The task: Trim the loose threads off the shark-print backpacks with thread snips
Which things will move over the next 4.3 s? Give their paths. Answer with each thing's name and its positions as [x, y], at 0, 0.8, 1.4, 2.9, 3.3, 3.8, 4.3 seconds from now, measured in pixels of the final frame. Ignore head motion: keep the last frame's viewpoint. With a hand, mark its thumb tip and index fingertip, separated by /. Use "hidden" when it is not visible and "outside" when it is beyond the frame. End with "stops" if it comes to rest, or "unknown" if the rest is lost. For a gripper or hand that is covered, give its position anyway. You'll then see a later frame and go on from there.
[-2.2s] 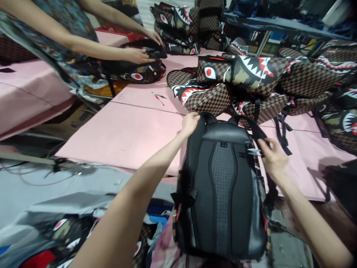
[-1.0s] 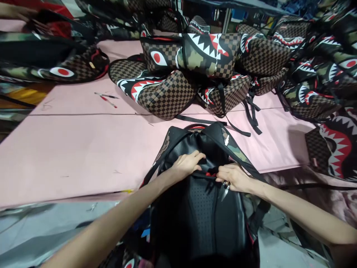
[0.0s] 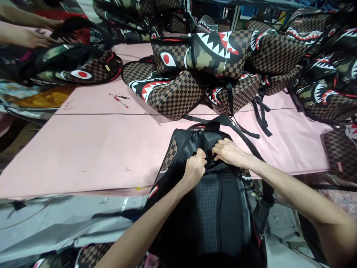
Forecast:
small black thread snips: [223, 170] [213, 165] [209, 176] [205, 175] [205, 173] [205, 168] [206, 158]
left hand: [202, 161]/[205, 158] [199, 178]/[201, 178] [200, 192]/[206, 189] [197, 191]/[201, 190] [195, 176]/[198, 178] [191, 169]/[196, 174] [149, 158]/[154, 155]
right hand: [214, 158]/[215, 155] [218, 165]/[218, 163] [213, 178]/[215, 177] [209, 173]/[211, 173] [210, 172]/[212, 172] [210, 162]/[211, 163] [204, 160]/[202, 158]

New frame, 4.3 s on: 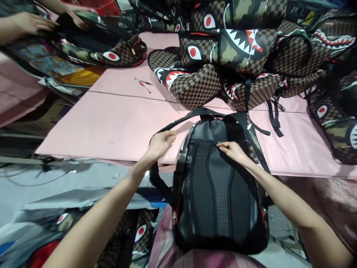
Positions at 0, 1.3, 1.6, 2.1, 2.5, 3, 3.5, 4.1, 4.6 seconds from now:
small black thread snips: [221, 146] [249, 190] [239, 194] [202, 182] [198, 180] hidden hidden [195, 181] hidden
left hand: [174, 137]/[177, 136] [183, 164]/[184, 153] [188, 176]/[192, 171] [186, 173]/[188, 177] [191, 173]/[190, 176] [188, 172]/[187, 178] stops
right hand: [219, 147]/[217, 146] [247, 193]/[243, 187] [237, 197]/[233, 192] [204, 183]/[207, 177] [204, 182]/[208, 182] [195, 181]/[196, 181] [195, 180]/[197, 180] [197, 181]/[200, 181] [196, 180]/[197, 180]

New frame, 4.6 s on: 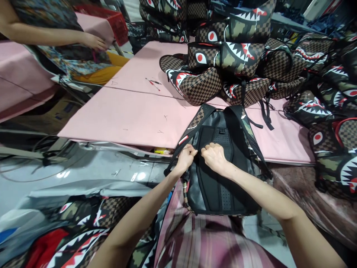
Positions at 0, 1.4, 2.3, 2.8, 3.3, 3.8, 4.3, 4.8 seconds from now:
shark-print checkered backpack: [221, 162] [220, 161] [243, 159] [235, 159] [219, 158] [229, 159] stops
small black thread snips: hidden [223, 157] [251, 208] [221, 215] [270, 208] [269, 214] [262, 210] [254, 207]
left hand: [196, 151]/[194, 155] [181, 177]/[184, 175] [219, 171]/[215, 187] [207, 172]/[200, 185] [192, 180]/[181, 189] [253, 201]/[251, 200] [248, 197]/[245, 200] [250, 197]/[247, 202]
right hand: [205, 153]/[205, 155] [225, 159]/[224, 157] [247, 209]/[242, 201] [224, 207]/[222, 206] [269, 203]/[266, 200] [271, 214]/[266, 212] [267, 217]/[263, 208] [257, 212]/[253, 206]

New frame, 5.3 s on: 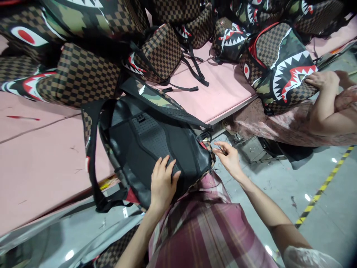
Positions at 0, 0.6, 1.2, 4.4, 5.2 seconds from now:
small black thread snips: [219, 150] [209, 106] [208, 109] hidden hidden
left hand: [177, 170]/[175, 161] [176, 175]/[177, 163] [182, 125]/[182, 128] unknown
right hand: [215, 148]/[214, 143] [202, 108]/[203, 114] [201, 112]/[200, 116] [198, 164]/[203, 146] [214, 142]/[212, 141]

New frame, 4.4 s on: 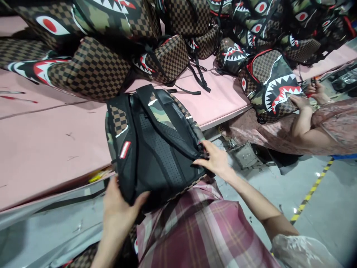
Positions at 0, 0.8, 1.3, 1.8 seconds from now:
right hand: [198, 158]/[202, 143] [212, 141]/[210, 140] [210, 142]/[209, 143] [186, 167]/[178, 164]

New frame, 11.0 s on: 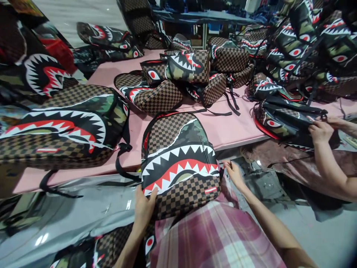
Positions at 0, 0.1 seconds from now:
left hand: [157, 185]/[148, 179] [163, 176]/[157, 169]
right hand: [224, 163]/[221, 164] [220, 156]/[217, 156]

